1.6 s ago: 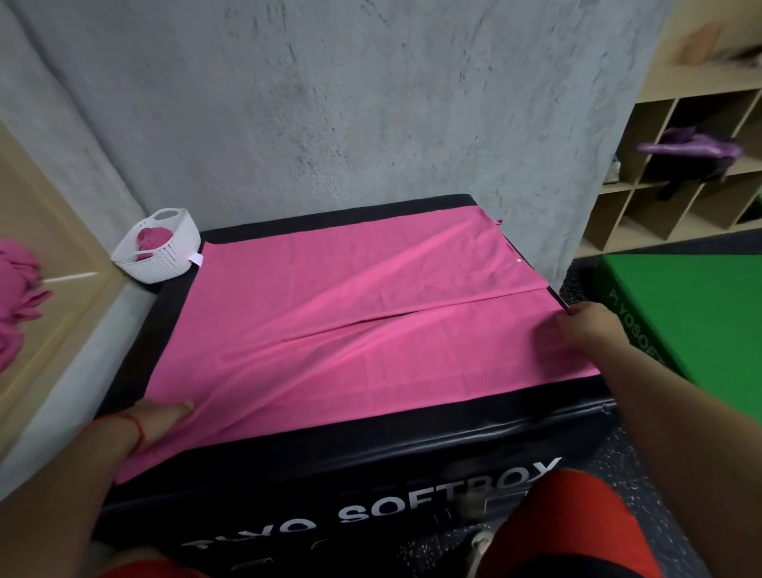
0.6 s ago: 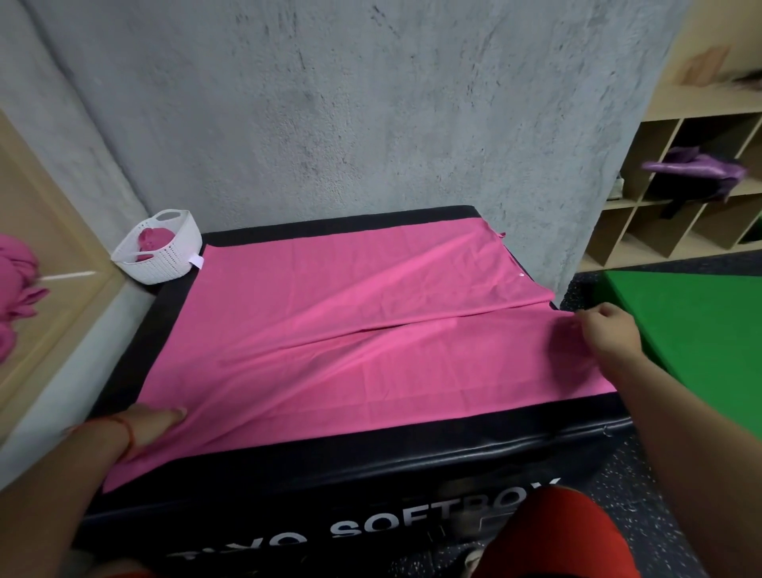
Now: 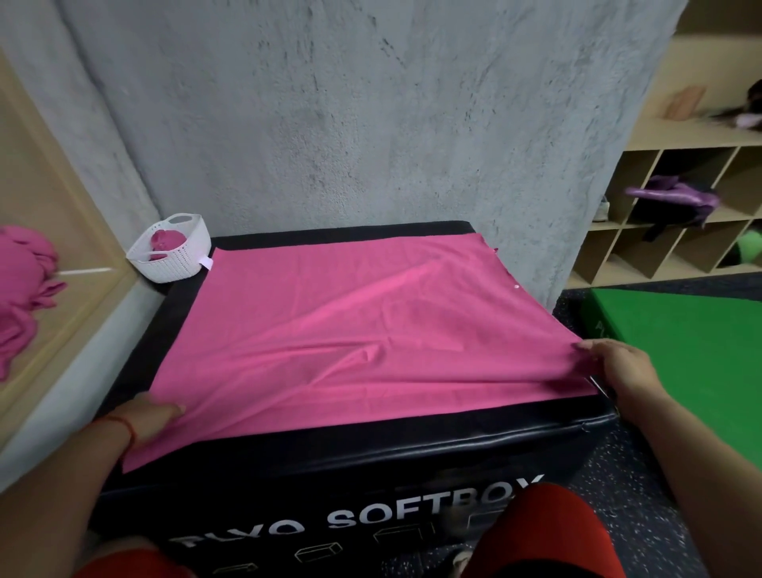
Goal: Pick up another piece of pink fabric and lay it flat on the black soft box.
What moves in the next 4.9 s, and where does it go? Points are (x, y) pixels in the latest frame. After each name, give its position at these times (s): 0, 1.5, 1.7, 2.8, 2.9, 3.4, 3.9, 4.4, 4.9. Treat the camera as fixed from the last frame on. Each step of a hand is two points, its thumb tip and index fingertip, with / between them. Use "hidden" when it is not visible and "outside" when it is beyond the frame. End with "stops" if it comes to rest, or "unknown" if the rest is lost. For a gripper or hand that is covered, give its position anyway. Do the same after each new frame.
left hand: (186, 410)/(169, 418) (115, 472)/(129, 439) (240, 436)/(246, 430) (282, 405)/(289, 382) (324, 391)/(324, 371) (340, 326)/(331, 305) (311, 284)/(310, 281) (316, 278)/(309, 266) (315, 279)/(308, 266)
right hand: (588, 355)/(577, 348) (578, 395)/(577, 378) (485, 402)/(481, 384) (463, 386)/(459, 367) (417, 389)/(411, 370) (383, 314)/(391, 296) (389, 299)/(400, 280) (417, 268)/(425, 269) (463, 242)/(470, 236)

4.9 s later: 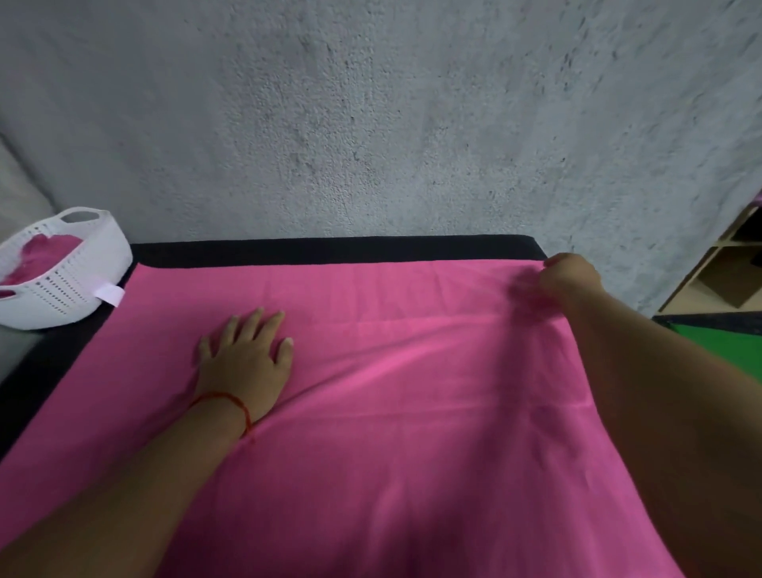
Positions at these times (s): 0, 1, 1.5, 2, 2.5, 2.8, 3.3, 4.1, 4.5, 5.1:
pink fabric towel: (345, 411) (364, 411) (361, 413) (377, 423) (377, 423) (377, 423) (372, 420) (367, 437) (372, 431) (370, 444)
left hand: (284, 340)/(276, 312) (286, 339)/(278, 308) (284, 337)/(277, 308) (282, 336)/(277, 308) (116, 464)/(120, 424) outside outside outside outside outside
right hand: (537, 280)/(546, 268) (561, 258)/(561, 260) (548, 266)/(558, 252) (420, 380)/(447, 341) (489, 540)/(509, 468) outside outside outside unknown

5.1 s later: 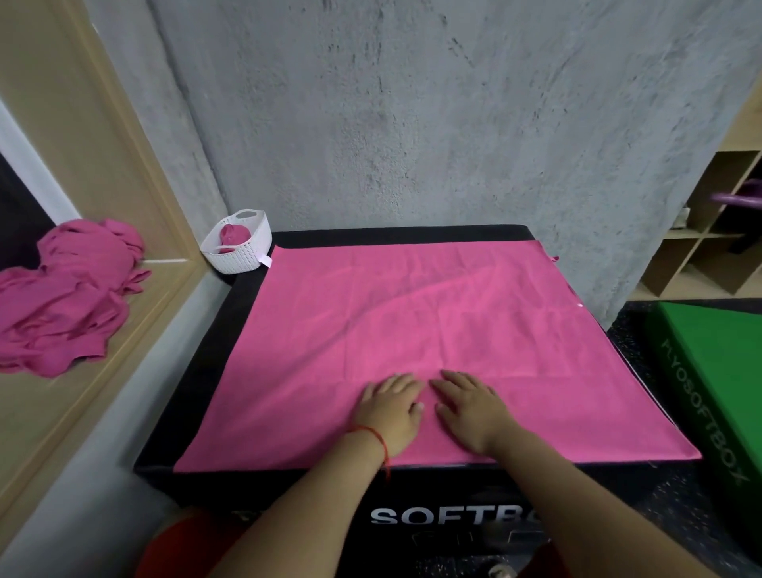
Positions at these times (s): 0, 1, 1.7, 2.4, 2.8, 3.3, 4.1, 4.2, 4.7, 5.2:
left hand: (418, 403)/(419, 377) (275, 302)/(252, 301) (255, 300)/(244, 307) (255, 299)/(250, 295) (256, 290)/(256, 288) (355, 309)/(358, 307) (363, 263)/(355, 253) (353, 260)/(349, 257) (284, 266)/(282, 246) (310, 249)/(308, 237)
right hand: (440, 404)/(433, 382) (461, 319)/(478, 300) (461, 319)/(478, 300) (461, 319)/(478, 300) (461, 319)/(478, 299) (450, 315)/(457, 300) (433, 278)/(441, 264) stops

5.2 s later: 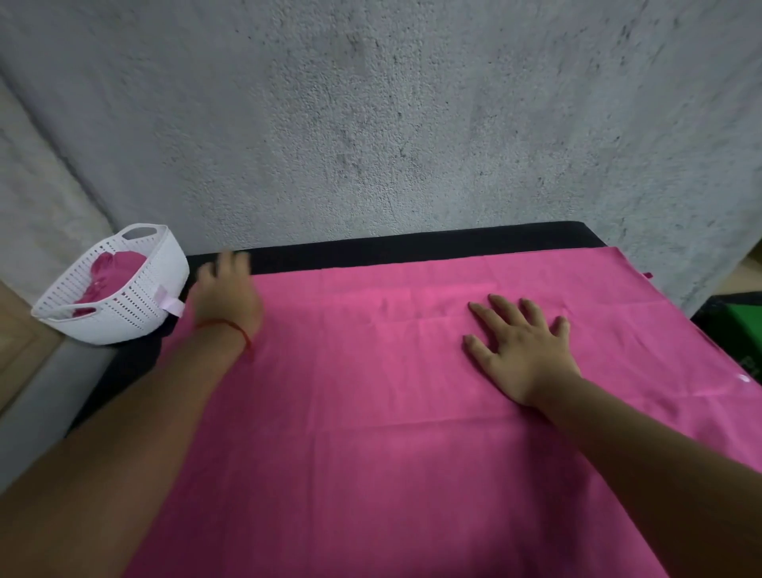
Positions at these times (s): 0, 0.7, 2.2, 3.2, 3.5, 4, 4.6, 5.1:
left hand: (247, 288)/(243, 266) (303, 288)/(285, 270) (272, 385)/(255, 347) (299, 519)/(271, 475) outside outside outside outside
right hand: (468, 334)/(476, 300) (528, 288)/(540, 263) (598, 334)/(596, 295) (593, 497)/(573, 442) outside/(648, 557) outside outside outside

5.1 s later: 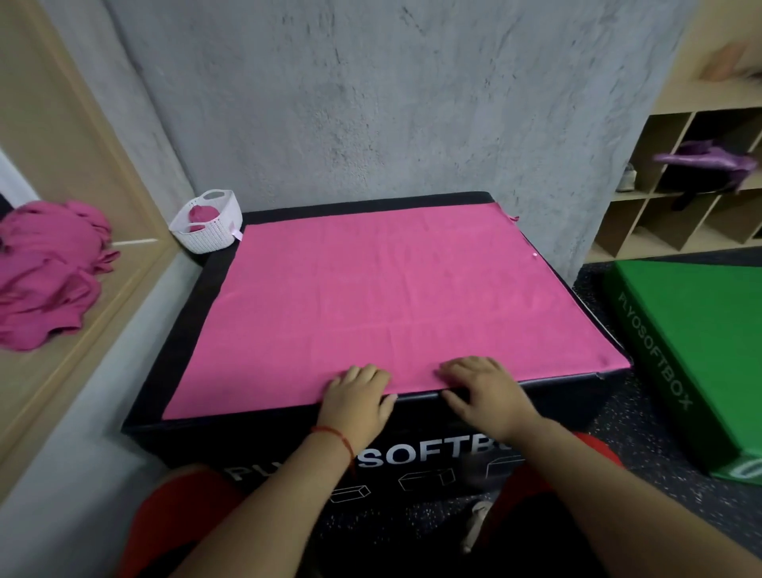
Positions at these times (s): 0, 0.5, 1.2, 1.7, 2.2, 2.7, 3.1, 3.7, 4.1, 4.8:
pink fabric towel: (381, 300) (381, 300) (382, 284) (384, 287) (386, 344) (384, 326) (384, 342) (377, 335) (380, 332) (377, 323)
left hand: (395, 393)/(390, 377) (281, 414)/(289, 401) (151, 367)/(163, 358) (114, 326)/(126, 326) (122, 313)/(131, 318) (152, 257)/(158, 271) (208, 286)/(213, 296) (199, 275)/(202, 281) (211, 280)/(213, 285) (209, 277)/(210, 285)
right hand: (447, 394)/(438, 371) (539, 382)/(518, 365) (628, 318)/(616, 323) (666, 281)/(657, 291) (629, 250)/(618, 250) (572, 195)/(571, 198) (518, 239)/(524, 239) (508, 247)/(507, 246) (510, 252)/(505, 247) (508, 242)/(506, 243)

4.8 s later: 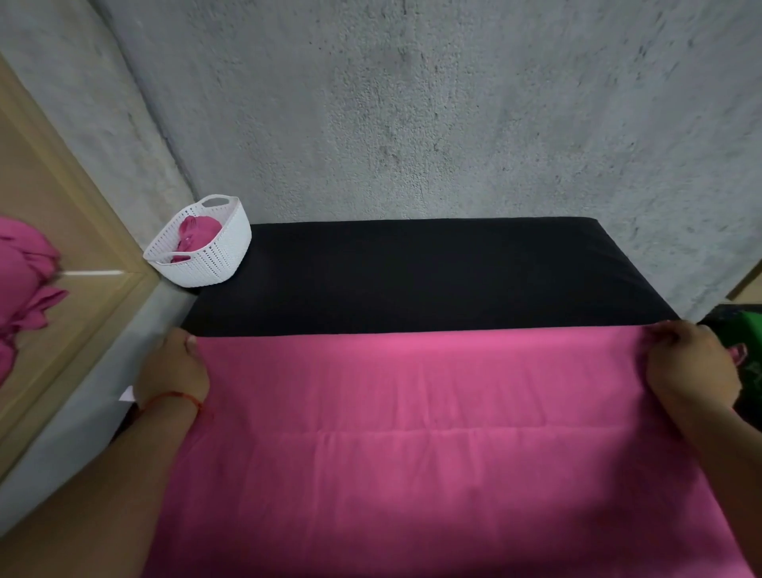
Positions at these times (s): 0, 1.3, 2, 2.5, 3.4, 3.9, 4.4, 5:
left hand: (186, 340)/(188, 348) (264, 357)/(250, 327) (286, 441)/(269, 396) (436, 541)/(414, 466) outside outside unknown
right hand: (673, 341)/(657, 331) (596, 362)/(609, 326) (590, 432)/(596, 383) (448, 528)/(453, 459) outside outside outside outside

